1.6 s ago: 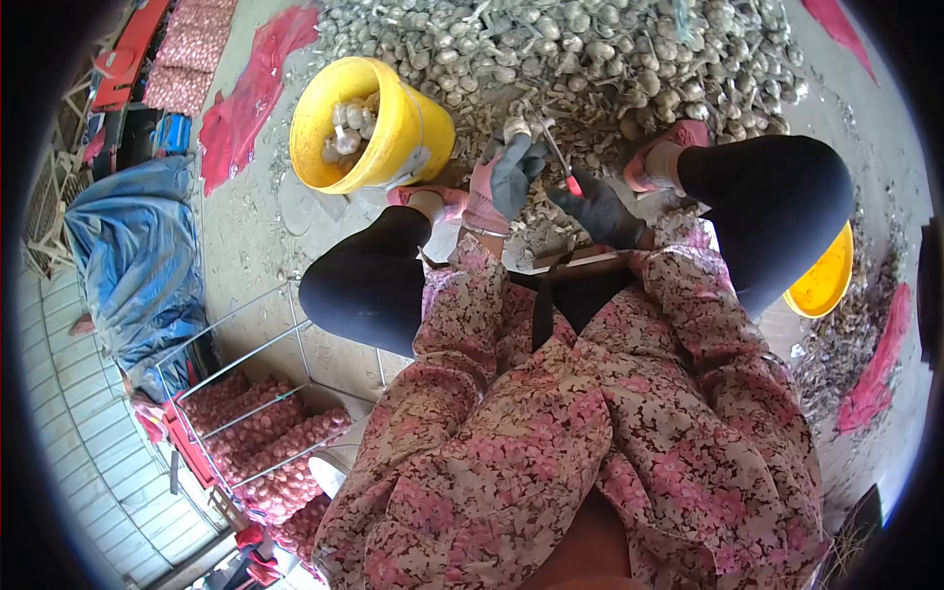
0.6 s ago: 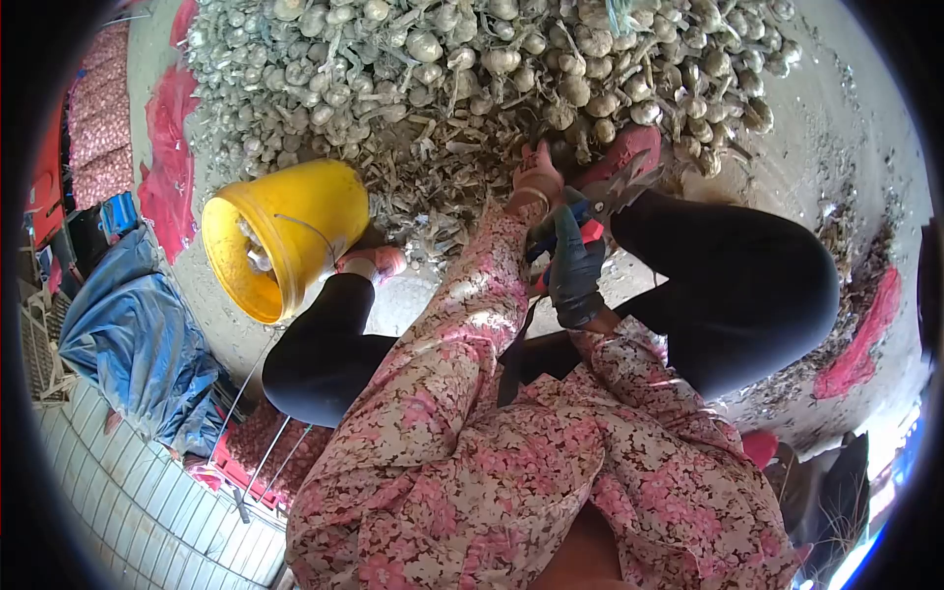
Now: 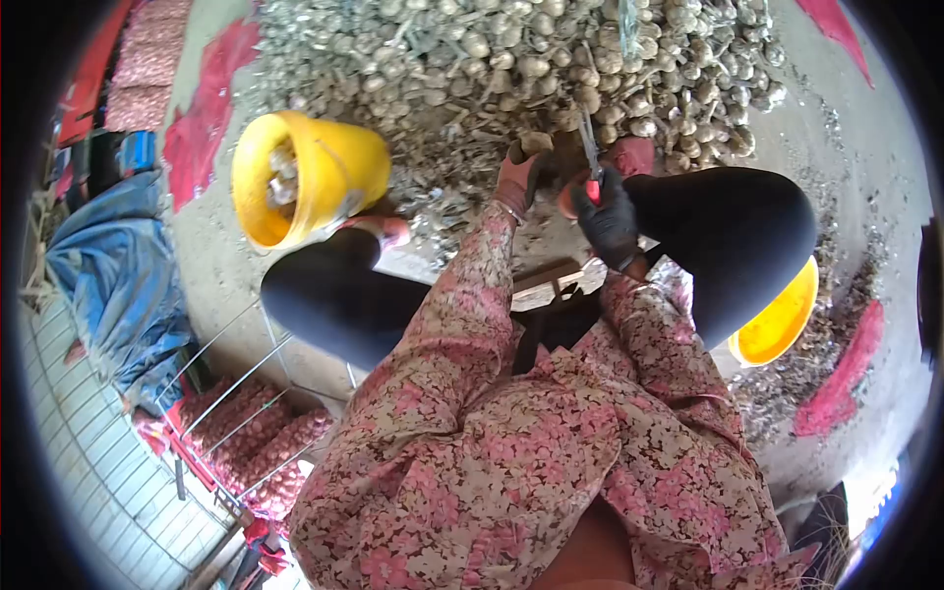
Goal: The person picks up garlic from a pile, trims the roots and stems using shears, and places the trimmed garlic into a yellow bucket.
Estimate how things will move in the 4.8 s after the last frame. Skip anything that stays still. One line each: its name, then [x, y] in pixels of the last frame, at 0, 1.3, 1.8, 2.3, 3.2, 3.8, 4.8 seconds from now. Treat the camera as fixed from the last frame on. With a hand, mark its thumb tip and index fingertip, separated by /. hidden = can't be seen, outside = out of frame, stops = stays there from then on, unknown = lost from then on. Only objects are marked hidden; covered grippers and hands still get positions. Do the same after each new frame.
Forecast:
red and blue handled shears: [593, 171] [529, 220] [510, 218] [538, 190] [519, 165] [501, 205] [499, 226]
garlic bulb: [535, 143] [497, 204] [453, 185] [288, 199] hidden hidden hidden
garlic bulb: hidden hidden hidden hidden [482, 127] [464, 182] [450, 184]
left hand: [549, 152]/[544, 138] [502, 217]/[489, 184] [451, 193]/[458, 185] [366, 148]/[372, 139] [483, 145]/[476, 124] [475, 196]/[457, 164] [424, 184]/[432, 174]
right hand: [576, 190]/[592, 166] [539, 226]/[547, 213] [498, 239]/[514, 220] [527, 175]/[501, 190] [520, 184]/[542, 155] [503, 224]/[516, 203] [485, 251]/[496, 246]

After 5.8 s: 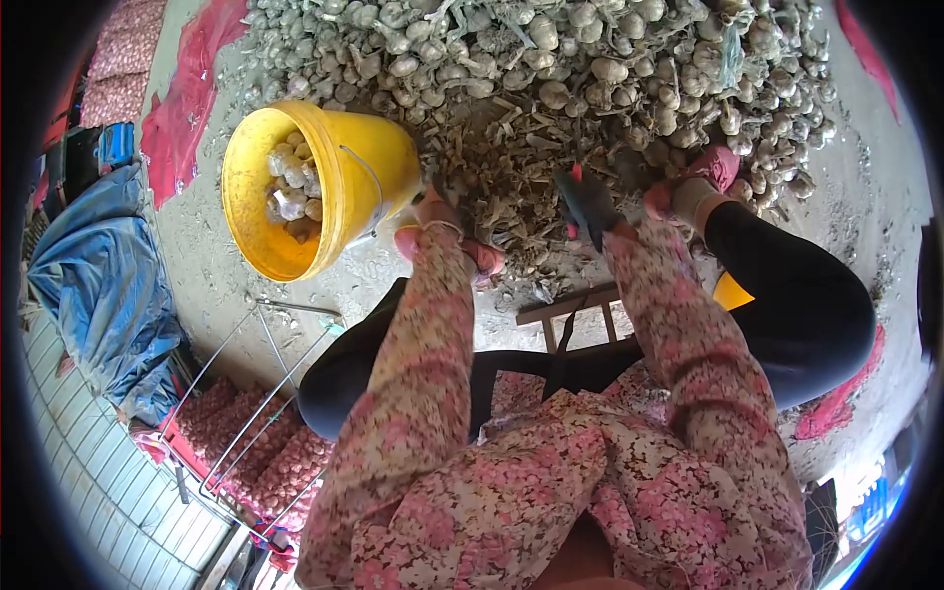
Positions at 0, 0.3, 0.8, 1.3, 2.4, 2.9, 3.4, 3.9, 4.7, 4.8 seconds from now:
red and blue handled shears: [575, 180] [567, 144] [599, 260] [594, 271] [609, 276] [668, 244] [731, 200] [635, 197] [602, 248] [608, 244]
garlic bulb: [355, 186] [314, 181] hidden hidden hidden hidden hidden hidden hidden hidden
garlic bulb: hidden hidden [541, 208] [532, 233] [573, 276] [327, 259] hidden hidden hidden hidden
garlic bulb: hidden hidden hidden hidden hidden hidden hidden [568, 142] [577, 260] [519, 220]
left hand: [435, 171]/[436, 174] [336, 172]/[323, 166] [507, 200]/[551, 206] [546, 246]/[515, 207] [552, 277]/[576, 254] [365, 209]/[404, 153] [608, 70]/[597, 75] [585, 168]/[562, 126] [584, 285]/[579, 243] [534, 246]/[533, 218]
right hand: [552, 175]/[558, 194] [538, 140]/[551, 157] [583, 286]/[595, 262] [591, 295]/[622, 242] [587, 307]/[587, 295] [678, 219]/[648, 223] [729, 202]/[690, 181] [642, 228]/[680, 190] [598, 267]/[606, 262] [587, 279]/[595, 279]

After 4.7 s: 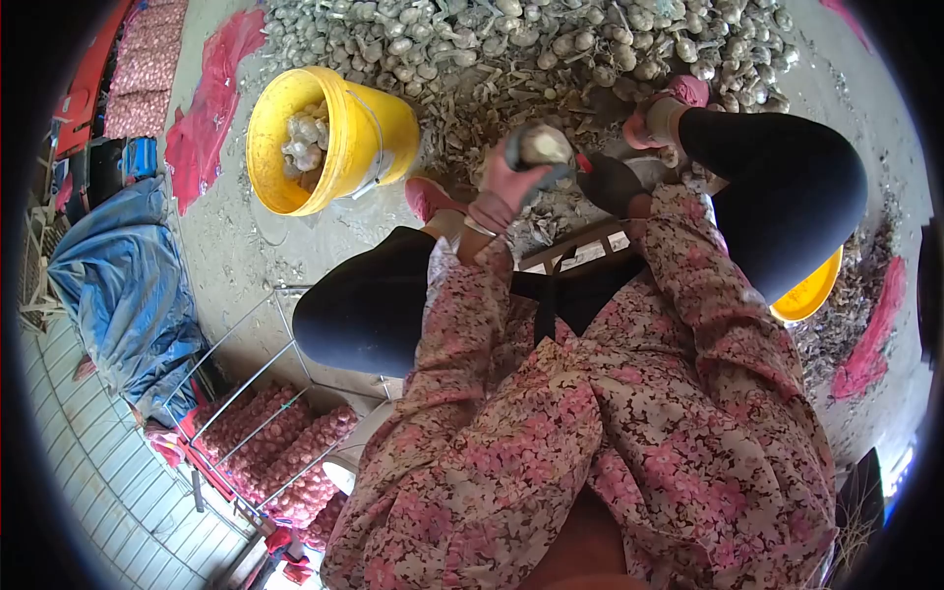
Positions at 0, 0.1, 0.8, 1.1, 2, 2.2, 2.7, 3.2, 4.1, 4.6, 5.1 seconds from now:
red and blue handled shears: [578, 156] [582, 149] [610, 139] [592, 126] [568, 101] [562, 111] [560, 141] [578, 158] [576, 152] [591, 122] [587, 107]
garlic bulb: [544, 145] [487, 116] [313, 136] [270, 150] hidden hidden hidden hidden hidden hidden hidden
garlic bulb: hidden hidden hidden hidden [488, 60] [506, 89] [511, 127] [536, 149] [431, 128] hidden hidden
left hand: [554, 163]/[544, 131] [498, 126]/[499, 112] [329, 132]/[360, 89] [472, 33]/[468, 34] [495, 78]/[496, 68] [516, 112]/[506, 87] [532, 146]/[500, 109] [549, 172]/[523, 131] [416, 138]/[421, 116] [495, 30]/[501, 36] [508, 50]/[510, 48]
right hand: [577, 172]/[586, 172] [568, 183]/[578, 188] [583, 143]/[579, 160] [572, 127]/[567, 146] [568, 123]/[587, 80] [570, 136]/[584, 83] [576, 165]/[580, 112] [587, 168]/[589, 158] [561, 174]/[571, 179] [568, 123]/[565, 141] [570, 113]/[577, 113]

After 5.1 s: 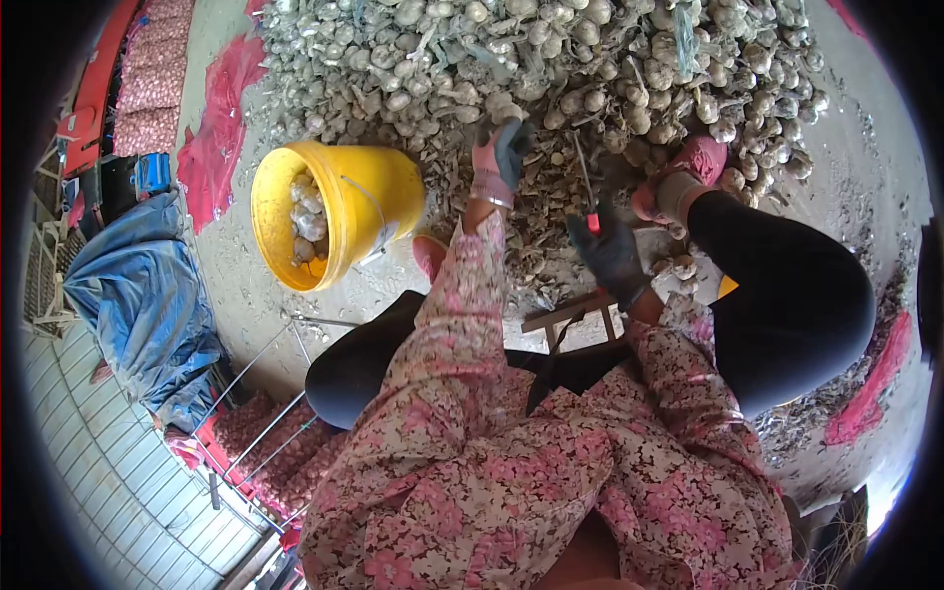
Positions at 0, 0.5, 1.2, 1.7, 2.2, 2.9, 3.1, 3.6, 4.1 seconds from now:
red and blue handled shears: [590, 206] [558, 243] [567, 259] [590, 226] [610, 207] [582, 219] [582, 223] [542, 258] [540, 251]
garlic bulb: [504, 111] [514, 211] [490, 222] [512, 195] hidden hidden hidden hidden hidden
garlic bulb: hidden hidden hidden hidden hidden [551, 175] [520, 190] [506, 229] [493, 211]
garlic bulb: hidden hidden hidden hidden hidden hidden [523, 232] [511, 267] [500, 243]
left hand: [509, 124]/[512, 120] [532, 223]/[502, 198] [486, 221]/[491, 218] [504, 199]/[517, 196] [556, 111]/[545, 117] [567, 191]/[537, 162] [524, 200]/[523, 183] [490, 234]/[510, 220] [467, 221]/[496, 202]
right hand: [571, 217]/[579, 211] [569, 266]/[584, 222] [553, 275]/[566, 273] [563, 245]/[560, 256] [587, 207]/[586, 219] [572, 234]/[580, 228] [560, 245]/[565, 242] [548, 280]/[563, 241] [543, 270]/[559, 233]

